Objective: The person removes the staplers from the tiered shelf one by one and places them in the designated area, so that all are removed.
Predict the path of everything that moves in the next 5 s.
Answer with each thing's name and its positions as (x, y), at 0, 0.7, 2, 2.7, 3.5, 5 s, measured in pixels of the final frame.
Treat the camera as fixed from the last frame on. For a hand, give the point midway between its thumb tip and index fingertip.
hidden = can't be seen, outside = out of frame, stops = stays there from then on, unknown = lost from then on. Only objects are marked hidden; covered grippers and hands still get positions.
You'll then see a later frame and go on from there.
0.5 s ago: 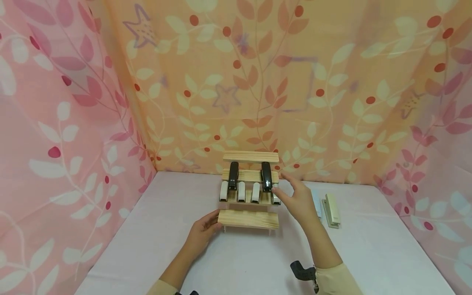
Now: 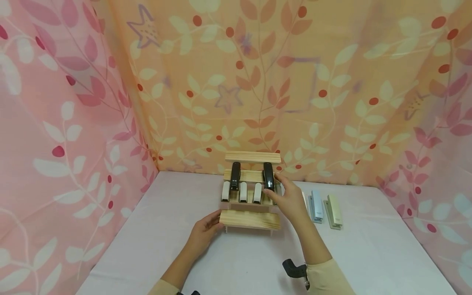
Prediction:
black stapler: (268, 176) (269, 176) (277, 174) (308, 185) (336, 186) (363, 205)
right hand: (269, 182) (266, 182) (283, 179) (317, 194) (346, 196) (371, 210)

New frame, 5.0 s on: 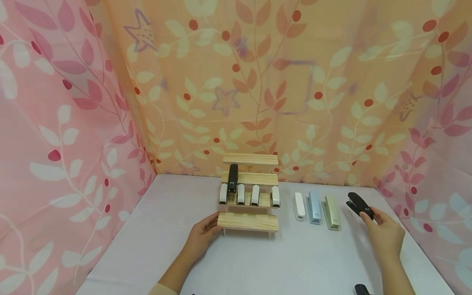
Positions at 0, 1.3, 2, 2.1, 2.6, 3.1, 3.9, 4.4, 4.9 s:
black stapler: (360, 206) (352, 212) (349, 212) stops
right hand: (368, 210) (359, 220) (354, 224) (353, 225) (355, 213) (331, 194) (264, 178) (243, 181) (232, 181)

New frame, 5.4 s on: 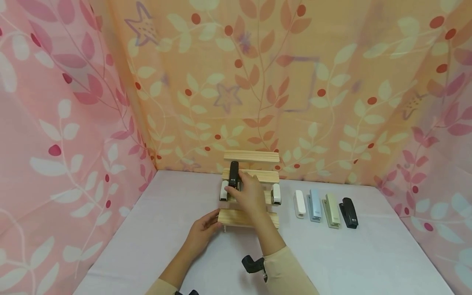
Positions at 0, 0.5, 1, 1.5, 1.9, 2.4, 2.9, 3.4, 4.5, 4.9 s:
black stapler: (234, 175) (234, 174) (236, 174) (242, 171) (252, 174) (275, 180) (306, 186) (324, 185) (364, 191) (369, 201)
right hand: (230, 179) (230, 179) (236, 177) (244, 175) (256, 180) (281, 188) (314, 195) (332, 195) (372, 196) (377, 204)

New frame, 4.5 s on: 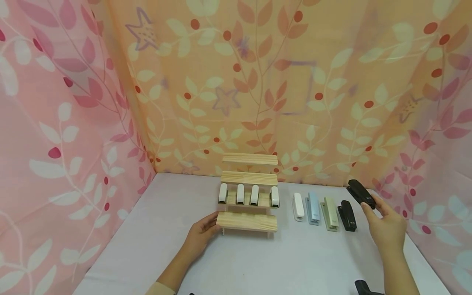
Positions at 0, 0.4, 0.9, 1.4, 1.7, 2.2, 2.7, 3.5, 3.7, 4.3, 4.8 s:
black stapler: (361, 193) (366, 203) (368, 212) (367, 216) (368, 216) (365, 216) stops
right hand: (370, 199) (375, 207) (376, 215) (374, 218) (375, 220) (373, 225) (370, 228) (370, 213) (353, 205) (311, 197) (282, 200)

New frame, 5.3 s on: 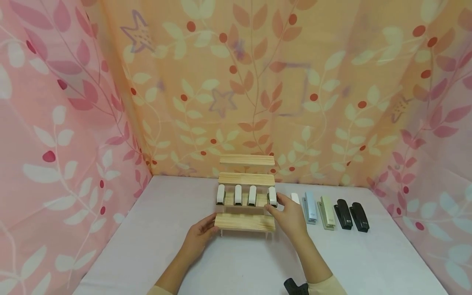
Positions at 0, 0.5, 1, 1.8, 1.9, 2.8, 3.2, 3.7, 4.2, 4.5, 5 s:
small white stapler: (272, 196) (272, 197) (277, 199) (304, 214) (305, 215) (303, 224) (302, 225) (301, 227) (300, 228) stops
right hand: (269, 200) (271, 202) (276, 206) (305, 219) (306, 220) (304, 232) (303, 233) (302, 236) (301, 240) (303, 233) (296, 212)

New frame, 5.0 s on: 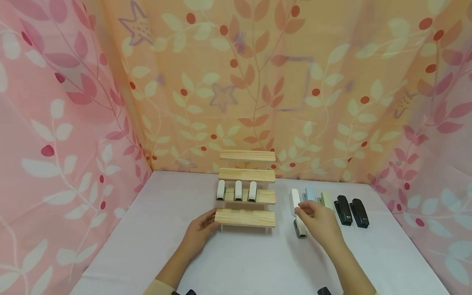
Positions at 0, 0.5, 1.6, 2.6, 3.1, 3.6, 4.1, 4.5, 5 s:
small white stapler: (252, 191) (252, 191) (253, 191) (257, 191) (276, 193) (301, 198) (315, 208) (320, 216) (319, 222)
right hand: (297, 209) (269, 197) (251, 196) (259, 197) (279, 199) (306, 206) (320, 216) (324, 223) (323, 229)

